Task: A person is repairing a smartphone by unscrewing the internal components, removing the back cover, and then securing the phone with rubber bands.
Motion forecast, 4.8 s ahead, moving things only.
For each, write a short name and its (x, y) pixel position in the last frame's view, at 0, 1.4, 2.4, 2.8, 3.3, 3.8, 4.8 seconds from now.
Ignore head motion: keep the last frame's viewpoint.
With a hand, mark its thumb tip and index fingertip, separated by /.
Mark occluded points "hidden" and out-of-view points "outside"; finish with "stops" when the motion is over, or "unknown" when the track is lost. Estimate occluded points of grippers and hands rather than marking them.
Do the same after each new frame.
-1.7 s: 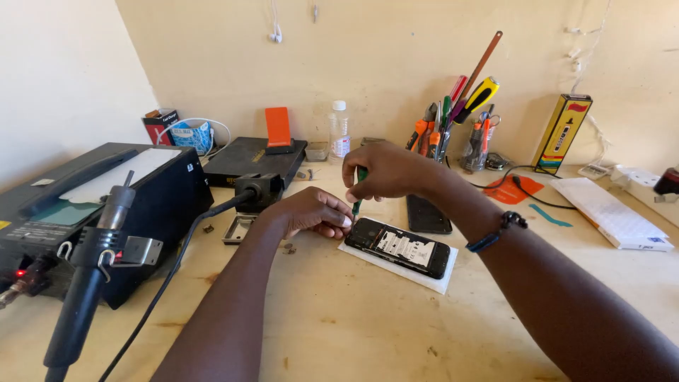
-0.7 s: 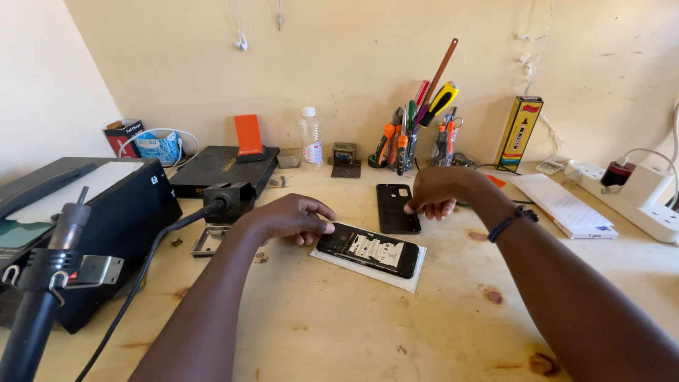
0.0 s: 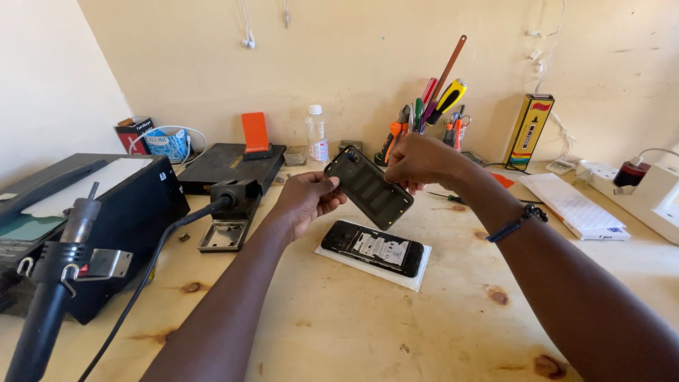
black smartphone: (372, 248) (372, 248) (372, 248) (372, 248) (372, 248) (376, 248) (367, 222)
black phone back cover: (368, 187) (379, 179) (368, 175) (370, 168) (377, 146) (388, 146) (379, 154)
left hand: (335, 180)/(336, 183) (362, 237)/(365, 227) (342, 203)/(347, 204) (319, 197)/(327, 191) (349, 222)/(350, 212) (345, 267)/(348, 223) (339, 234)/(347, 191)
right hand: (381, 179)/(390, 180) (388, 183)/(384, 181) (384, 184)/(377, 173) (389, 174)/(381, 165) (387, 153)/(381, 147) (397, 138)/(387, 152) (390, 157)/(382, 153)

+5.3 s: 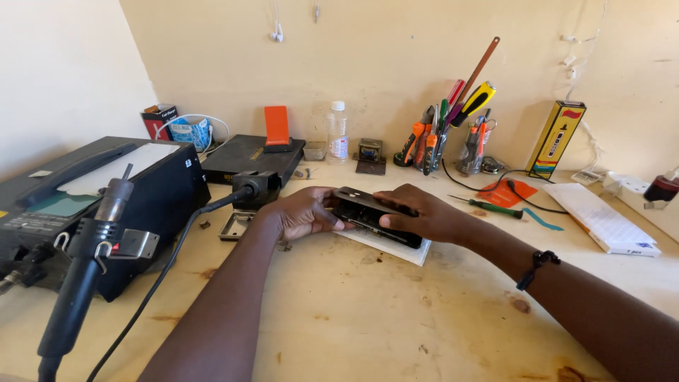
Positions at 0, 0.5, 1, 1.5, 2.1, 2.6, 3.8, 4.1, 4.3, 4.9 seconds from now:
black smartphone: (376, 227) (371, 223) (373, 210) (367, 196) (366, 192) (366, 190) (357, 195) (360, 209) (361, 212) (375, 217)
left hand: (343, 231)/(356, 195) (340, 229)/(351, 196) (347, 210)/(353, 190) (337, 183)/(338, 182) (336, 178)/(337, 177) (345, 161)/(345, 156) (343, 159)/(342, 155) (372, 187)/(368, 180) (372, 190)/(369, 185) (381, 194)/(378, 191)
right hand: (374, 222)/(369, 191) (384, 246)/(374, 207) (401, 228)/(378, 205) (391, 195)/(385, 186) (395, 190)/(393, 186) (392, 187)/(386, 186) (379, 187)/(376, 191) (381, 197)/(378, 202) (381, 197)/(381, 205) (398, 201)/(393, 203)

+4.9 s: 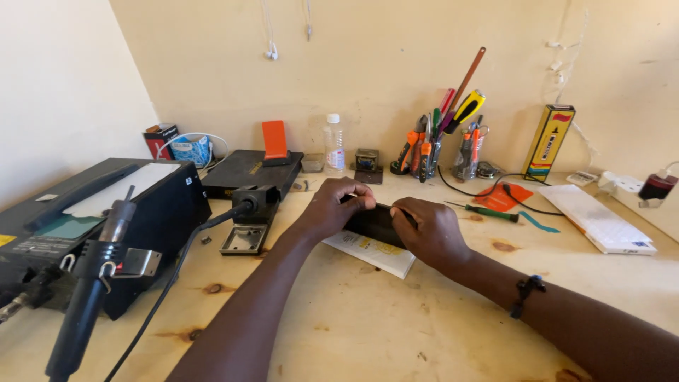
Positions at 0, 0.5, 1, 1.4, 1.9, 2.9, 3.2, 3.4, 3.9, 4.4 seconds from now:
black smartphone: (373, 224) (381, 227) (390, 227) (390, 198) (378, 202) (374, 197) (374, 200) stops
left hand: (377, 202)/(375, 198) (388, 208)/(388, 205) (402, 209)/(407, 204) (391, 180)/(392, 172) (371, 154)/(378, 152) (359, 152)/(364, 151) (375, 156)/(374, 149) (377, 157)/(376, 151) (377, 156)/(376, 152) (358, 157)/(362, 151)
right hand: (395, 208)/(390, 209) (396, 210)/(391, 208) (412, 209)/(406, 213) (406, 183)/(401, 172) (387, 167)/(379, 164) (394, 165)/(383, 161) (395, 162)/(383, 158) (392, 162)/(381, 159) (392, 162)/(382, 163) (385, 167)/(375, 170)

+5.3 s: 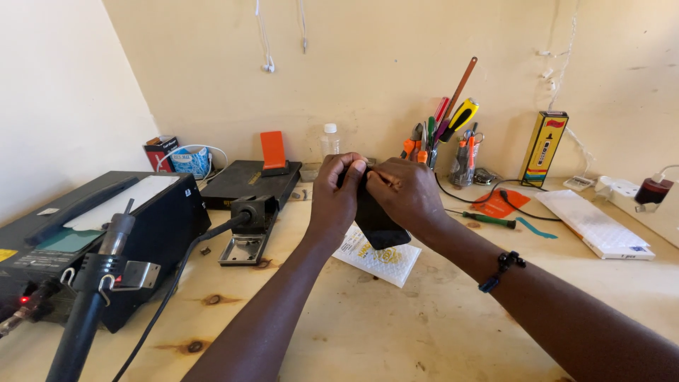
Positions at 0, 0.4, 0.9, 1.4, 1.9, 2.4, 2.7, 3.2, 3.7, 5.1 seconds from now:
black smartphone: (373, 215) (372, 213) (362, 220) (354, 229) (380, 229) (375, 209) (383, 197) (381, 211) (369, 210) (369, 209)
left hand: (361, 160)/(365, 160) (354, 162)/(358, 160) (363, 201)/(359, 190) (363, 211)/(362, 206) (381, 213)/(384, 206) (369, 195)/(371, 185) (374, 185)/(374, 173) (379, 172)/(376, 161) (356, 165)/(356, 158) (356, 159)/(358, 153)
right hand: (373, 170)/(372, 183) (374, 178)/(368, 178) (371, 201)/(369, 204) (366, 212)/(377, 220) (386, 210)/(385, 212) (406, 204)/(393, 195) (405, 180)/(395, 165) (399, 173)/(390, 167) (397, 192)/(386, 178) (381, 188)/(374, 182)

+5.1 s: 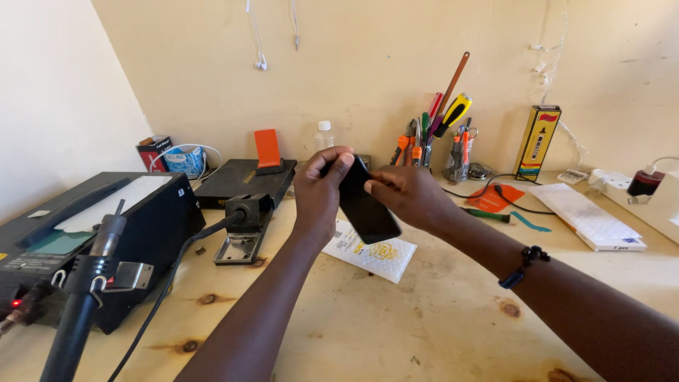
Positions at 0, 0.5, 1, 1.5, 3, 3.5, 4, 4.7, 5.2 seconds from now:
black smartphone: (364, 206) (366, 214) (358, 211) (357, 225) (372, 228) (370, 229) (366, 229) (384, 249) (393, 255)
left hand: (349, 156)/(352, 150) (349, 159)/(353, 158) (334, 161)/(338, 164) (332, 186)/(336, 188) (376, 204)/(375, 204) (385, 208)/(384, 207) (370, 214)/(373, 209) (373, 226)/(369, 226) (230, 113)/(210, 103)
right hand: (375, 185)/(368, 179) (368, 185)/(358, 188) (383, 210)/(375, 222) (375, 207)/(390, 223) (401, 214)/(400, 225) (393, 216)/(394, 222) (407, 224)/(393, 227) (415, 244)/(415, 247) (398, 203)/(397, 206)

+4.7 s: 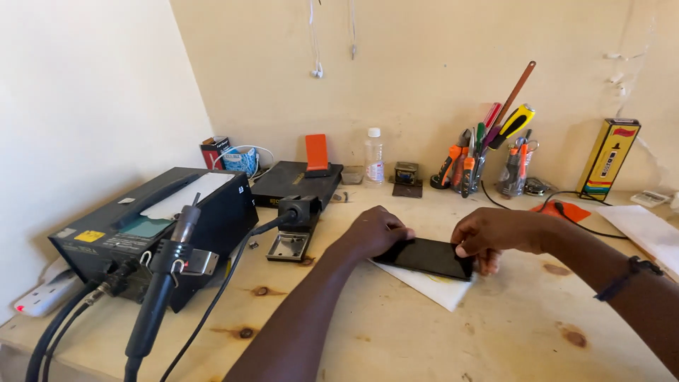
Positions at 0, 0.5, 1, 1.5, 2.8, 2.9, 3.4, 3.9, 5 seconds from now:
small blue patterned box: (241, 160) (241, 160) (231, 145) (232, 141) (303, 169) stops
tan rubber bands: hidden hidden hidden hidden hidden hidden hidden (303, 145) (406, 214)
left hand: (414, 232)/(409, 232) (277, 117)/(260, 106) (252, 149)/(250, 152) (248, 150)/(239, 149) (291, 160)/(292, 164) (291, 156)/(291, 153) (305, 157)/(298, 156) (295, 135)/(298, 133) (404, 204)/(407, 189)
right hand: (458, 254)/(457, 257) (439, 211)/(439, 214) (447, 211)/(446, 217) (451, 215)/(449, 222) (453, 216)/(453, 219) (455, 217)/(454, 219) (454, 218)/(453, 220) (454, 217)/(453, 220) (427, 202)/(425, 197)

